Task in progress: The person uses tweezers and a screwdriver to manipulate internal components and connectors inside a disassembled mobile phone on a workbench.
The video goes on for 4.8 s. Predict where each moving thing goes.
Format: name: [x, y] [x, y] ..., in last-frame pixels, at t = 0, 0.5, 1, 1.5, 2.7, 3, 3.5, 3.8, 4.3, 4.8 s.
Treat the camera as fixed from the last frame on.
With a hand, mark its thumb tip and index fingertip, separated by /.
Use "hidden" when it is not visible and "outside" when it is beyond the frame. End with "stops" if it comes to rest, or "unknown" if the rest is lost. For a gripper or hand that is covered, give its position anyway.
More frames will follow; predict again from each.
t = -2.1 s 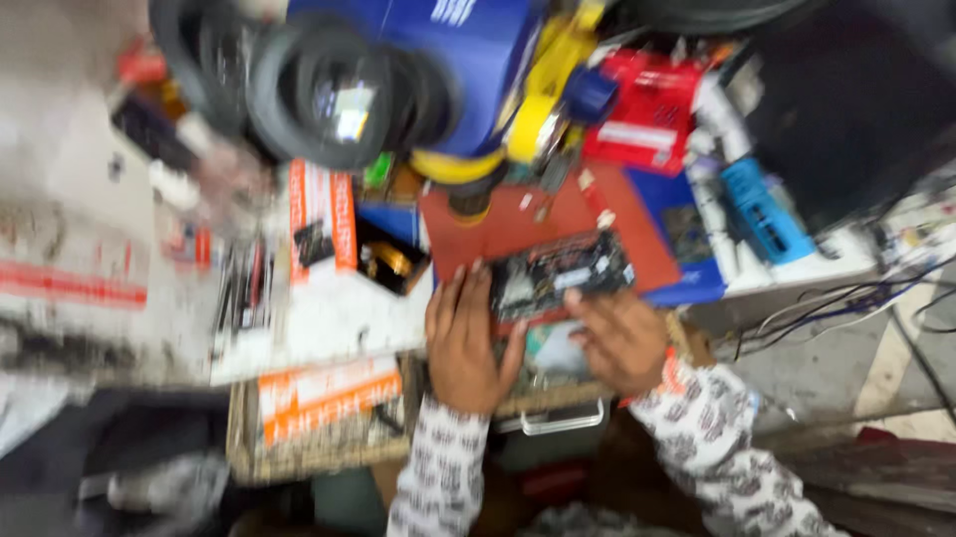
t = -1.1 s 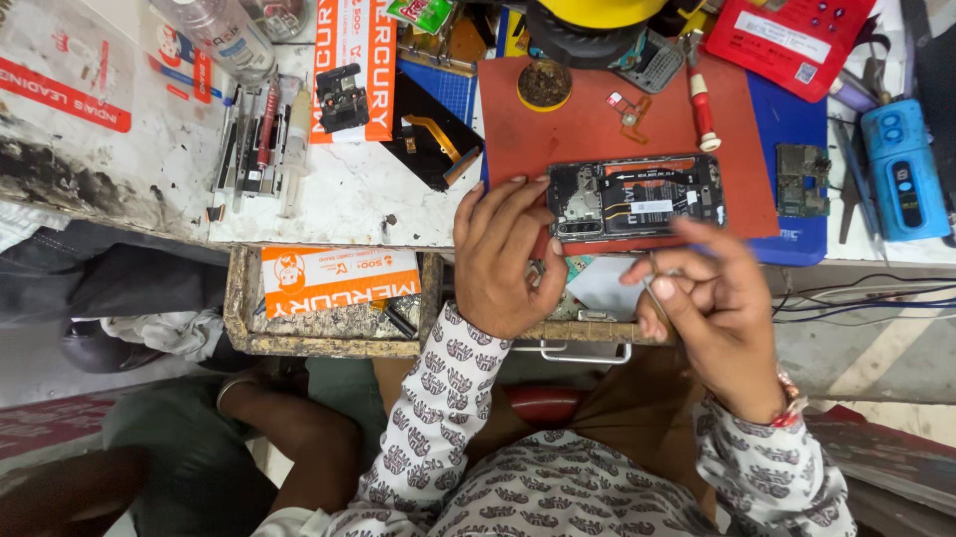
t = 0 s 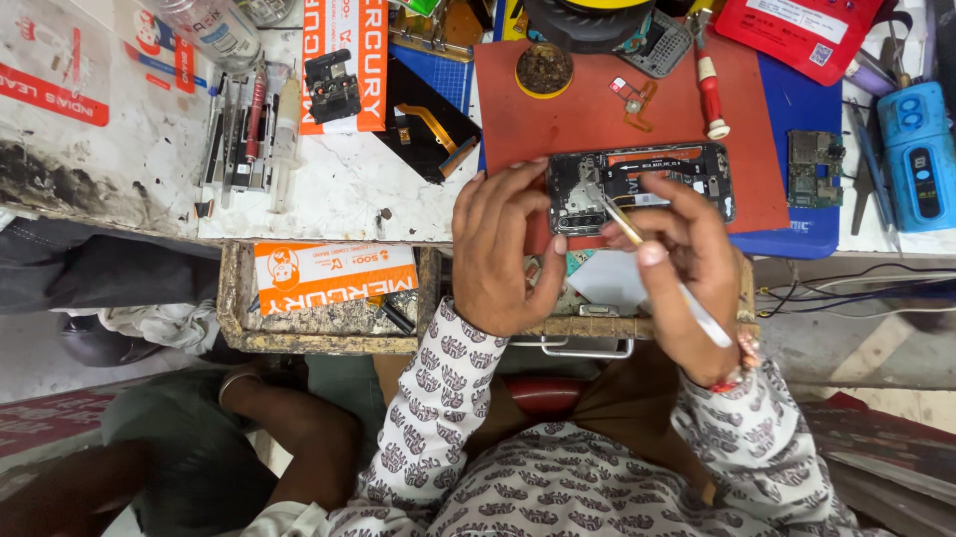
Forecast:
metal tweezers: [665, 272] [633, 267] [637, 282] [640, 283] [626, 283] [637, 281] [638, 282] [643, 284] [638, 281] [636, 278]
left hand: [554, 237]/[542, 201] [575, 248]/[521, 156] [569, 248]/[525, 155] [567, 246]/[520, 150] [566, 243]/[538, 162] stops
right hand: [648, 249]/[651, 194] [589, 254]/[604, 228] [585, 259]/[592, 231] [583, 255]/[594, 239] [579, 252]/[594, 246] [581, 250]/[596, 241] [581, 250]/[600, 243] [585, 251]/[604, 247] [586, 248]/[603, 244] [582, 254]/[597, 243]

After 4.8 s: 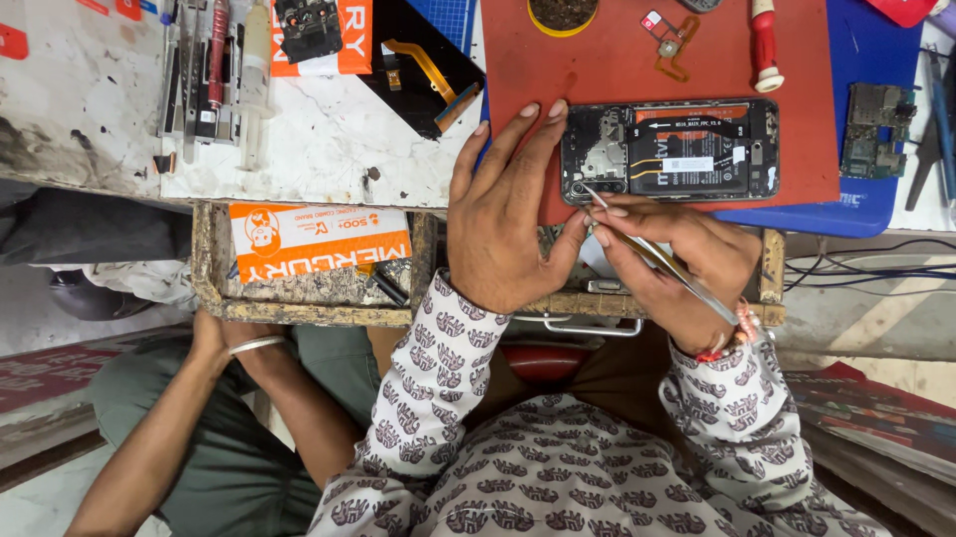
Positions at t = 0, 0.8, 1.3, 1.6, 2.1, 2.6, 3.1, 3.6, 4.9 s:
metal tweezers: [662, 258] [651, 267] [647, 269] [682, 250] [685, 250] [690, 250] [682, 257] [652, 260] [744, 276]
left hand: [582, 215]/[555, 118] [580, 213]/[554, 118] [580, 208]/[564, 158] [573, 213]/[568, 204] [558, 206]/[562, 188] [529, 185]/[536, 165] [536, 186]/[517, 180] [577, 259]/[547, 167] [581, 220]/[599, 170]
right hand: [601, 228]/[619, 216] [596, 232]/[615, 229] [599, 231]/[615, 221] [627, 210]/[657, 203] [629, 207]/[660, 200] [634, 208]/[663, 199] [628, 216]/[656, 206] [610, 242]/[627, 229] [676, 240]/[700, 214]

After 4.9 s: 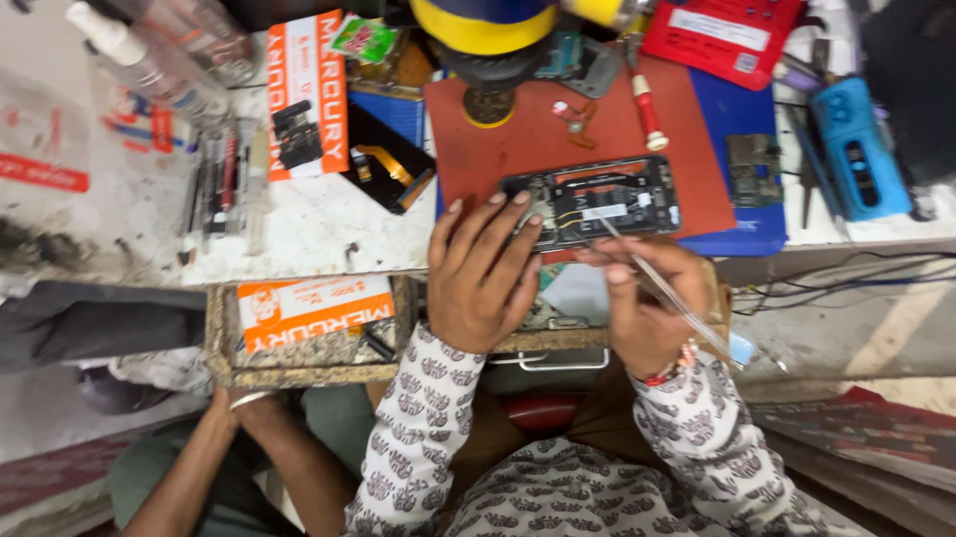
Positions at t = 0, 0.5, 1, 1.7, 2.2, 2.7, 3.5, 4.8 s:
metal tweezers: [669, 292] [646, 273] [645, 272] [628, 289] [611, 328] [599, 329] [645, 278] [628, 287]
left hand: [532, 260]/[536, 218] [532, 261]/[497, 191] [538, 261]/[494, 189] [538, 257]/[500, 190] [538, 260]/[502, 193] [539, 260]/[503, 196] [541, 255]/[501, 185] [540, 252]/[500, 188]
right hand: [609, 268]/[626, 245] [590, 261]/[607, 246] [584, 259]/[602, 251] [575, 273]/[591, 269] [574, 290]/[578, 278] [563, 286]/[571, 278] [590, 261]/[620, 246] [565, 267]/[592, 251]

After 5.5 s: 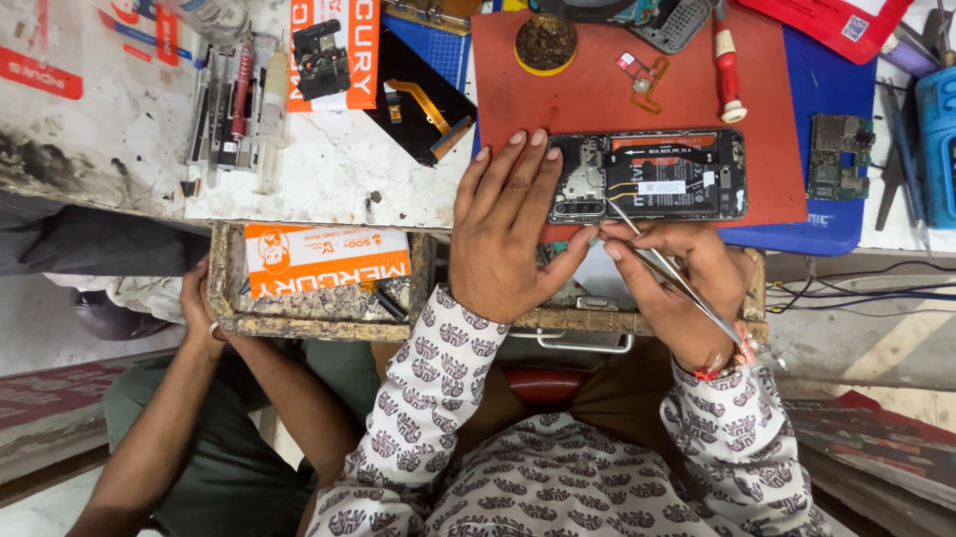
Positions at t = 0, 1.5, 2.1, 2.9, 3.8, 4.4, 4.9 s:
metal tweezers: [675, 274] [674, 282] [661, 293] [648, 270] [673, 290] [672, 287] [833, 263]
left hand: [585, 229]/[552, 150] [575, 235]/[536, 158] [571, 241]/[535, 160] [576, 232]/[545, 146] [587, 228]/[559, 150] stops
right hand: [610, 246]/[645, 234] [609, 247]/[640, 240] [610, 260]/[630, 246] [613, 254]/[625, 242] [621, 254]/[647, 227] [619, 252]/[643, 231] [822, 257]/[833, 238]

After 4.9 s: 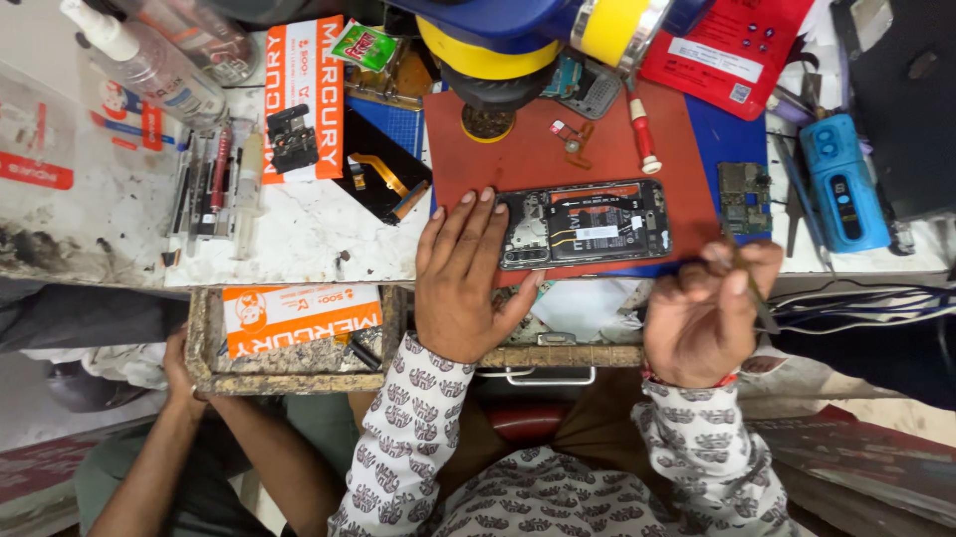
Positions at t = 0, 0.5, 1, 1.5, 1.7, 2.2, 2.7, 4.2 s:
metal tweezers: [747, 283] [719, 278] [840, 336] hidden hidden hidden hidden [649, 297]
blue electric rotary tool: [844, 182] [844, 182] [844, 182] [846, 170] [928, 195] outside hidden hidden
right hand: [737, 279]/[744, 262] [708, 280]/[715, 252] [791, 304]/[732, 311] [843, 225]/[900, 206] [918, 274]/outside outside outside/[950, 388] [592, 279]/[606, 266]

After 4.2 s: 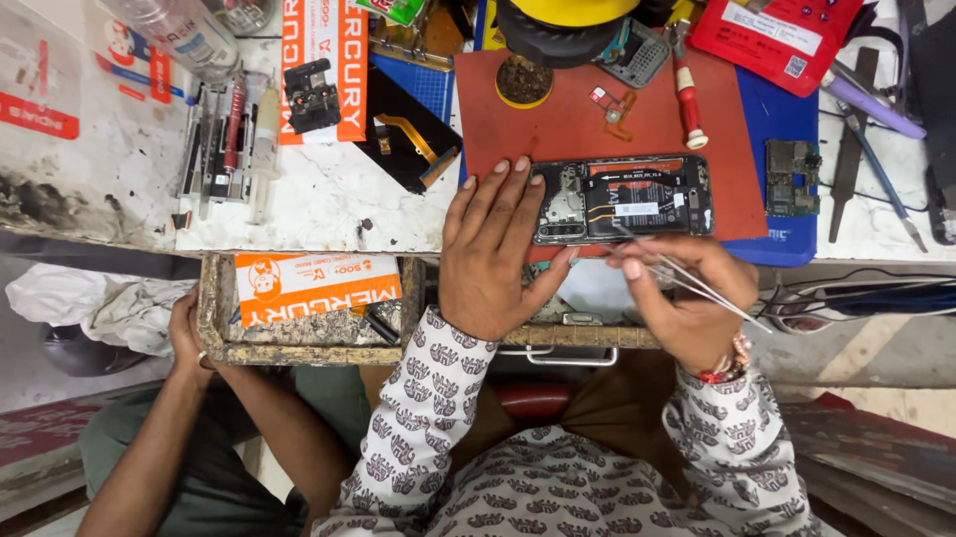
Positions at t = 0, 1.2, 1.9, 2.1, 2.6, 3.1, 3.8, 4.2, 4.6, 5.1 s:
metal tweezers: [693, 282] [677, 278] [669, 280] [665, 283] [662, 282] [667, 278] stops
right hand: [632, 260]/[648, 247] [615, 255]/[636, 248] [610, 256]/[630, 250] [606, 261]/[626, 251] [604, 260]/[622, 249] [606, 255]/[623, 247] [610, 256]/[625, 246] [608, 253]/[624, 245] stops

